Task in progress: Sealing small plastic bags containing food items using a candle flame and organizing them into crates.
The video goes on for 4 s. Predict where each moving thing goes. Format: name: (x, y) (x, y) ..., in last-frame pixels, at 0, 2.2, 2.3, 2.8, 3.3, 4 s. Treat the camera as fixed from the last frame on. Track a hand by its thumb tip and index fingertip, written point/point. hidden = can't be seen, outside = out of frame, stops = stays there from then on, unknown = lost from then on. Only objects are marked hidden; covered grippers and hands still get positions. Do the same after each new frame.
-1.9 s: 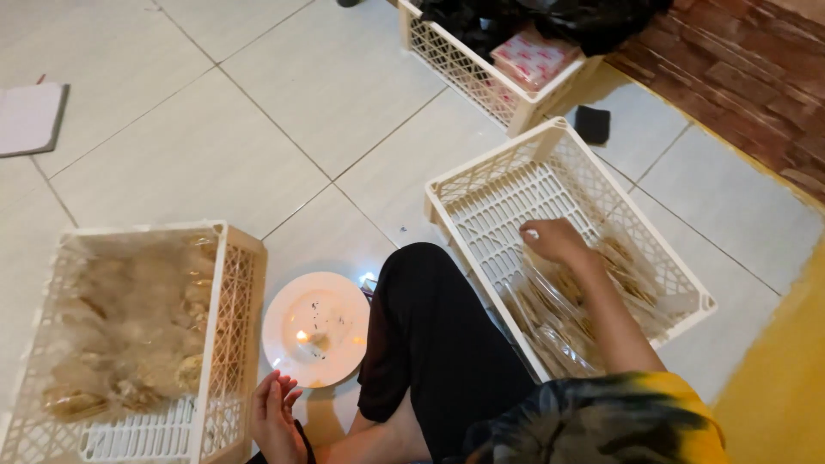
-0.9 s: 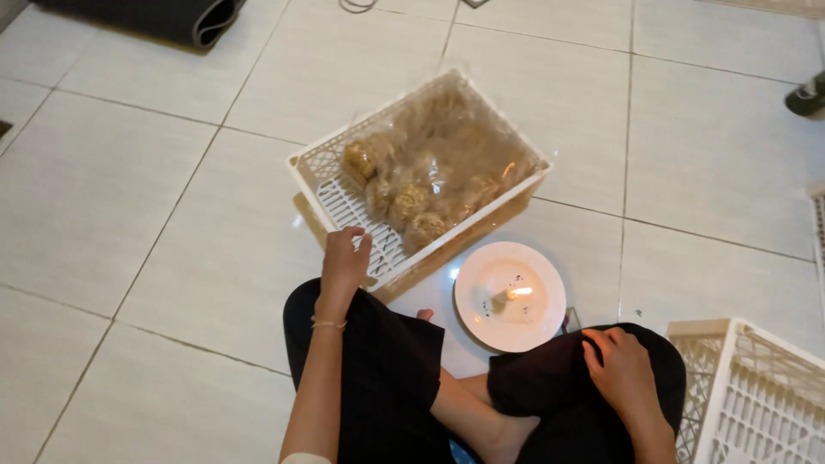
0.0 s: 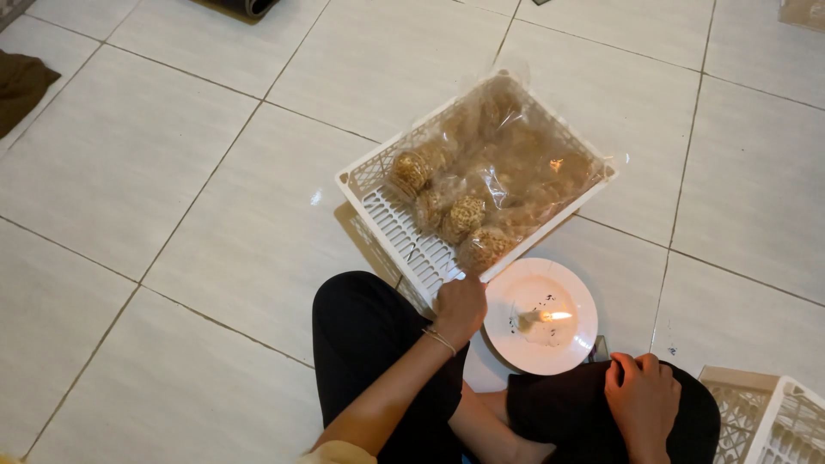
clear plastic bag of round crackers: (410, 170) (403, 180) (408, 171) (582, 317) outside outside
white plastic crate of bagged crackers: (474, 187) (495, 190) stops
left hand: (484, 285)/(471, 292) (409, 194)/(390, 182) (420, 177)/(384, 159) (612, 372)/(588, 312) outside outside
right hand: (619, 369)/(621, 360) (602, 372)/(602, 360) (618, 375)/(615, 364) (732, 452)/(714, 397) outside outside

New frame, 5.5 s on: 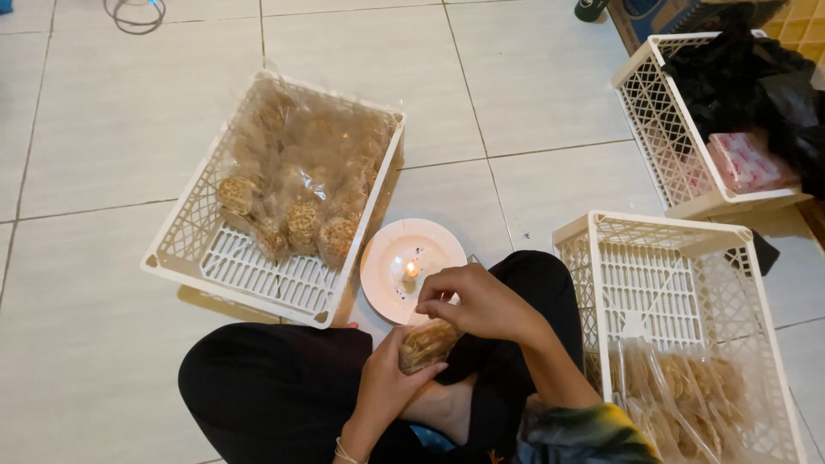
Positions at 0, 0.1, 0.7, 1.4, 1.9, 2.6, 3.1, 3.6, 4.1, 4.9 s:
clear plastic bag of round crackers: (428, 344) (430, 343) (429, 358) (435, 380) (447, 407) (449, 411) (419, 375) (416, 381) (412, 372) (405, 342)
left hand: (442, 369)/(419, 334) (446, 372)/(422, 331) (440, 376)/(420, 345) (443, 397)/(422, 372) (443, 425)/(438, 390) (436, 431)/(444, 384) (419, 396)/(412, 363) (425, 400)/(401, 354) (397, 375)/(393, 352) (383, 320)/(385, 312)
right hand: (426, 311)/(427, 311) (425, 308)/(423, 307) (424, 321)/(424, 318) (451, 332)/(453, 330) (468, 364)/(443, 365) (451, 359)/(447, 356) (486, 307)/(463, 295) (448, 374)/(433, 361) (442, 338)/(429, 334) (423, 312)/(421, 307)

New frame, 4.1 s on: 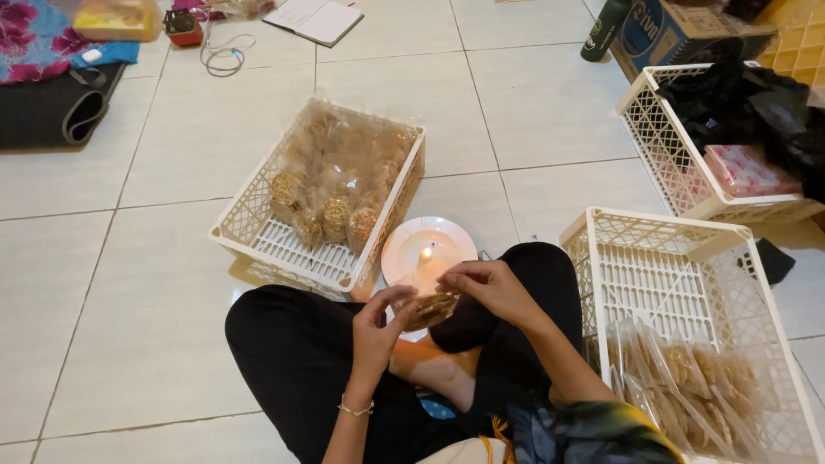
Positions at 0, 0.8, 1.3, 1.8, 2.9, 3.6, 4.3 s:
left hand: (415, 310)/(412, 293) (406, 292)/(408, 288) (400, 289)/(395, 281) (409, 293)/(409, 285) (405, 294)/(406, 281) (400, 295)/(403, 292) (404, 298)/(406, 291)
right hand: (451, 280)/(441, 281) (440, 289)/(438, 287) (454, 286)/(453, 267) (452, 289)/(443, 282) (434, 287)/(435, 278) (433, 287)/(429, 276) (436, 288)/(435, 280)

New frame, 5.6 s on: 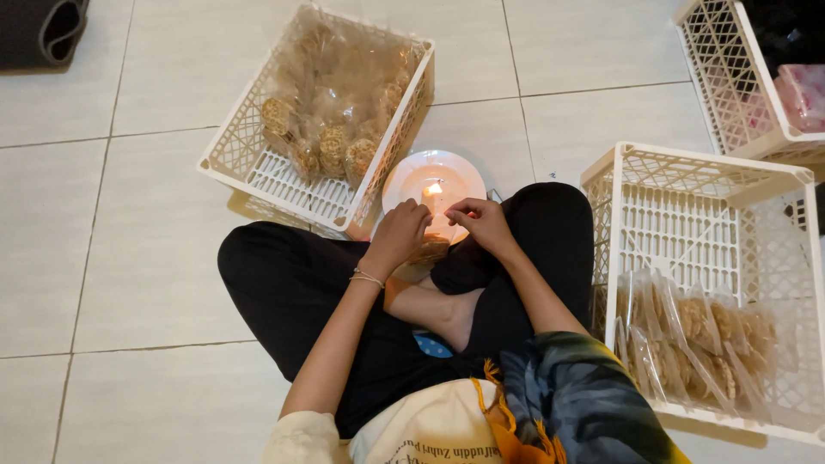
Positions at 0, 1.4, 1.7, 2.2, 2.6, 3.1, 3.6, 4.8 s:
right hand: (449, 216)/(447, 213) (446, 219)/(445, 220) (447, 220)/(446, 219) (447, 217)/(446, 222) (446, 216)/(444, 222) (465, 194)/(454, 207) (450, 215)/(449, 210) (442, 216)/(440, 212)

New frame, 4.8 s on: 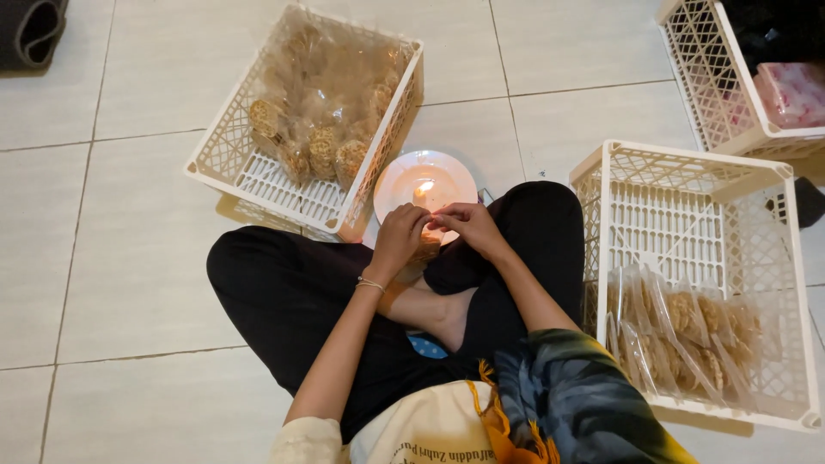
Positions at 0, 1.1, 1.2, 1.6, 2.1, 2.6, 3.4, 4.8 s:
left hand: (431, 217)/(430, 220) (414, 216)/(409, 224) (413, 216)/(408, 226) (408, 218)/(406, 226) (403, 222)/(401, 229) (401, 221)/(398, 229) (431, 217)/(425, 220) (433, 216)/(432, 230)

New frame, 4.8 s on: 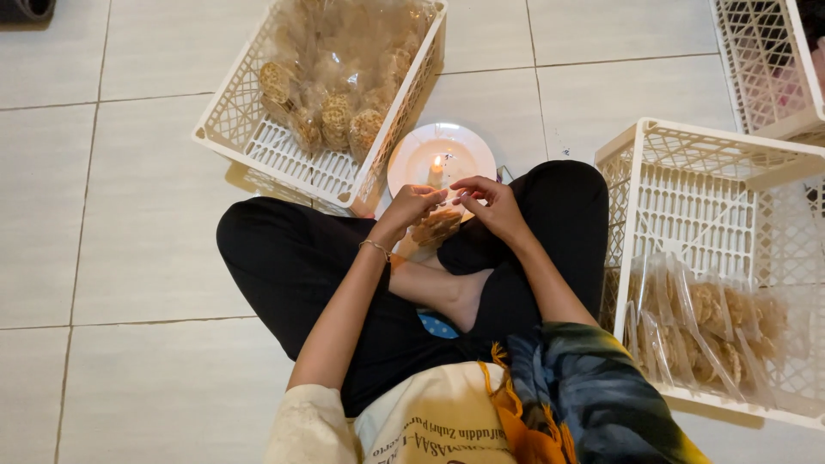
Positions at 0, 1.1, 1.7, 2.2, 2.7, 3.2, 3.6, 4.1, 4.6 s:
left hand: (443, 191)/(442, 206) (442, 205)/(436, 208) (435, 198)/(433, 204) (439, 202)/(433, 202) (439, 199)/(433, 205) (438, 202)/(432, 207) (440, 206)/(432, 210) (427, 211)/(421, 212) (415, 204)/(411, 208)
right hand: (460, 200)/(453, 184) (448, 199)/(450, 199) (449, 199)/(449, 189) (446, 202)/(447, 196) (444, 203)/(445, 201) (442, 206)/(442, 197) (442, 209)/(443, 205) (444, 200)/(445, 202) (446, 198)/(447, 198)

